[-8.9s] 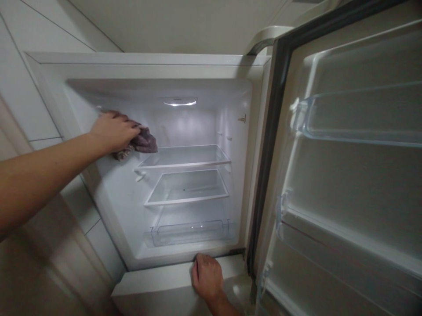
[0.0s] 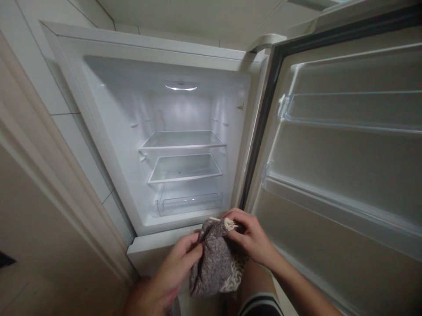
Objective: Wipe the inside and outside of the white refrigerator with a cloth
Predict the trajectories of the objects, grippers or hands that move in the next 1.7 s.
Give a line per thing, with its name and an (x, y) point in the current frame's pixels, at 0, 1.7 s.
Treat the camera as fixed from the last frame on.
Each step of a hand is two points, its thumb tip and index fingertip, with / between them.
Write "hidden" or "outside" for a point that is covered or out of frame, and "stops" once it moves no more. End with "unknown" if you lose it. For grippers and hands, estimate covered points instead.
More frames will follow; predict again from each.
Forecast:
gray-purple cloth with cream trim: (216, 257) (200, 252)
left hand: (207, 236)/(215, 237) (184, 236)/(184, 231)
right hand: (223, 230)/(224, 231) (213, 266)/(221, 250)

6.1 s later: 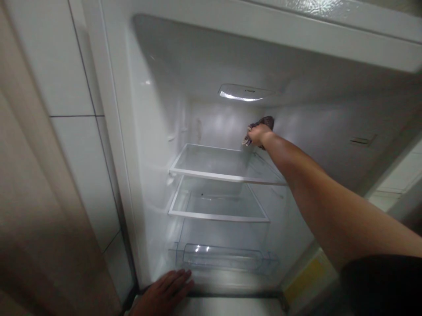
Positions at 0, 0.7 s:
gray-purple cloth with cream trim: (261, 128) (253, 145)
left hand: (171, 309)/(192, 283) (172, 298)/(192, 283)
right hand: (247, 142)/(250, 138) (245, 151)/(243, 150)

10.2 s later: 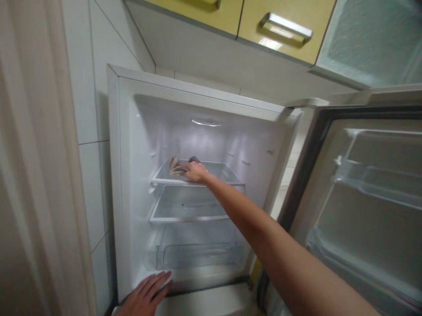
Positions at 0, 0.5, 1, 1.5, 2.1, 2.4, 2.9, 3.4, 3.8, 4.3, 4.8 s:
gray-purple cloth with cream trim: (184, 167) (208, 162) (197, 182) (183, 210) (211, 190) (187, 183) (171, 200) (192, 208) (192, 204) (219, 190) (196, 181)
left hand: (147, 304)/(171, 285) (155, 295)/(172, 283) (153, 308)/(173, 285) outside/(173, 285) (150, 301)/(172, 284) outside/(172, 284) outside/(172, 285) outside/(173, 285) outside/(173, 285) outside/(173, 283) outside/(172, 284)
right hand: (184, 173)/(180, 169) (197, 166)/(200, 163) unknown

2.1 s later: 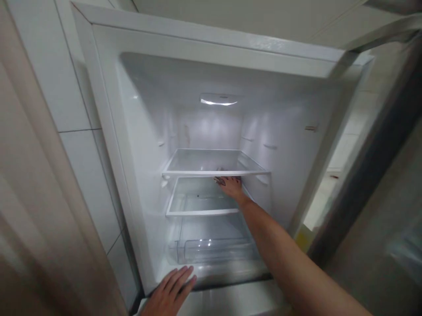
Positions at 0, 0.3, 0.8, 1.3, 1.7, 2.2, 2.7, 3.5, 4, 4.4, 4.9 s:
gray-purple cloth with cream trim: (228, 180) (201, 173) (186, 192) (209, 200) (209, 196) (236, 180) (211, 172) (209, 196) (237, 188) (228, 179) (197, 179)
left hand: (176, 293)/(196, 278) outside/(197, 279) outside/(196, 280) outside/(198, 281) outside/(198, 281) outside/(197, 279) outside/(196, 279) outside/(197, 281) outside/(197, 280) outside/(197, 279) outside/(197, 278)
right hand: (218, 184)/(219, 179) (197, 181)/(197, 176) (176, 206)/(175, 196) (204, 217)/(201, 204) (203, 211)/(203, 199) (229, 175)/(230, 175) (201, 168)/(204, 168) (192, 203)/(199, 200) (224, 187)/(227, 184) (217, 179)/(220, 176) (186, 181)/(188, 179)

